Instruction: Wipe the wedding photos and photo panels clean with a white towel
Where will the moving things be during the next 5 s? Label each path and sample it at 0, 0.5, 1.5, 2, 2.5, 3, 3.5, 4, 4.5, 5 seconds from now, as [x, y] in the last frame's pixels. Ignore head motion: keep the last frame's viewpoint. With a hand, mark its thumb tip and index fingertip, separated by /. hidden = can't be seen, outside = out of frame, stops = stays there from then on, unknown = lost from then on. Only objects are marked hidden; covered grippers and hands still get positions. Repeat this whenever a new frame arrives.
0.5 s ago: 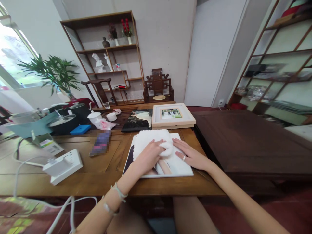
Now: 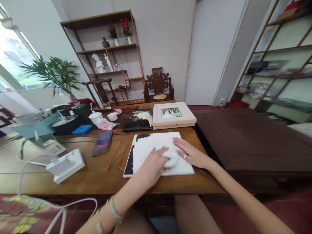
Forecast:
white towel: [154, 155] [161, 145] [167, 134] [147, 140] [155, 175] [150, 167] [130, 150] [163, 171] [154, 138] [160, 165]
left hand: [160, 163]/[168, 164] [168, 152]/[174, 152] [174, 135]/[175, 139] [155, 144]/[157, 148] [167, 180]/[172, 182] [162, 169]/[167, 169] [140, 152]/[146, 148] [167, 187]/[177, 188] [159, 142]/[166, 141] [168, 176]/[173, 179]
right hand: [177, 152]/[171, 142] [180, 146]/[175, 133] [178, 150]/[171, 140] [176, 153]/[170, 143] [176, 152]/[170, 142] [176, 152]/[170, 142] stops

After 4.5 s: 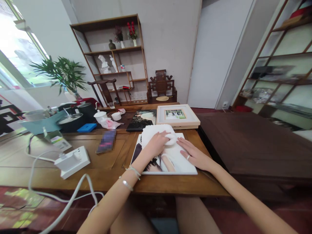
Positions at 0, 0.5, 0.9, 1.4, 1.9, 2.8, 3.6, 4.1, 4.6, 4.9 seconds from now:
white towel: [158, 138] [164, 166] [158, 144] [164, 171] [152, 139] [151, 143] [161, 170] [146, 139] [163, 171] [159, 157]
left hand: [163, 142]/[169, 143] [172, 176]/[177, 180] [163, 150]/[172, 149] [167, 182]/[178, 181] [161, 145]/[166, 142] [160, 150]/[163, 154] [165, 186]/[178, 191] [157, 145]/[160, 148] [168, 184]/[180, 187] [162, 169]/[173, 172]

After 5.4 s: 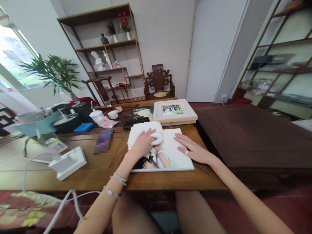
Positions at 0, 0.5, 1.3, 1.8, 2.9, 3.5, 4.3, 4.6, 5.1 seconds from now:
white towel: [145, 136] [155, 169] [140, 136] [156, 158] [133, 171] [137, 141] [147, 141] [149, 139] [158, 166]
left hand: [151, 143]/[156, 142] [162, 183]/[168, 185] [145, 142]/[151, 143] [157, 171]/[168, 175] [133, 187]/[142, 188] [140, 149]/[145, 153] [153, 147]/[157, 153] [155, 147]/[159, 152] [160, 178]/[175, 179]

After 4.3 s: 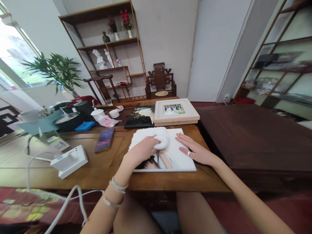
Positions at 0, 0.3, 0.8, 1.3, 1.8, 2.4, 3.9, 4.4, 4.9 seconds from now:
white towel: [148, 141] [150, 139] [160, 166] [157, 136] [164, 175] [156, 139] [169, 131] [149, 145] [166, 162]
left hand: [154, 147]/[159, 153] [156, 146]/[160, 152] [161, 178]/[176, 180] [162, 142]/[170, 142] [175, 182]/[179, 192] [162, 145]/[170, 145] [179, 135]/[180, 138] [155, 154]/[160, 156] [173, 172]/[180, 173]

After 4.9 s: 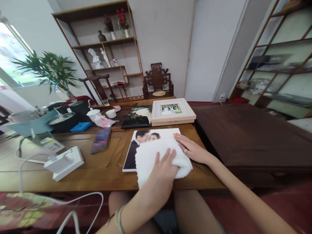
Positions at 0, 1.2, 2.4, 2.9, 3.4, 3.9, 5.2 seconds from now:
white towel: [162, 161] [139, 172] [151, 166] [140, 133] [154, 166] [149, 142] [164, 132]
left hand: [169, 171]/[177, 171] [131, 188]/[144, 194] [147, 185]/[166, 187] [143, 141]/[151, 142] [154, 183]/[166, 185] [154, 150]/[162, 149] [167, 138]/[173, 141]

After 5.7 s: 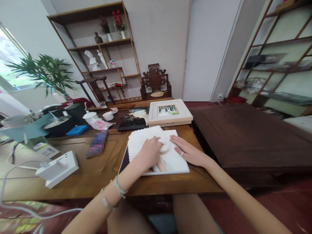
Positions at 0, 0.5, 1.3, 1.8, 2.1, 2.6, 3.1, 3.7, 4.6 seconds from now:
white towel: [148, 143] [159, 160] [146, 180] [134, 139] [125, 156] [153, 154] [159, 146] [116, 161] [110, 156]
left hand: [155, 151]/[161, 151] [168, 172]/[174, 168] [146, 204]/[159, 204] [132, 149]/[144, 148] [122, 174]/[137, 170] [150, 171]/[163, 172] [164, 159]/[173, 155] [115, 170]/[121, 173] [111, 154]/[113, 150]
right hand: [175, 149]/[168, 139] [175, 148]/[168, 139] [175, 149]/[168, 141] [175, 148]/[168, 140] [175, 149]/[168, 140] [175, 148]/[169, 140] [179, 141]/[174, 129] [163, 164]/[157, 147] [141, 168]/[138, 155]

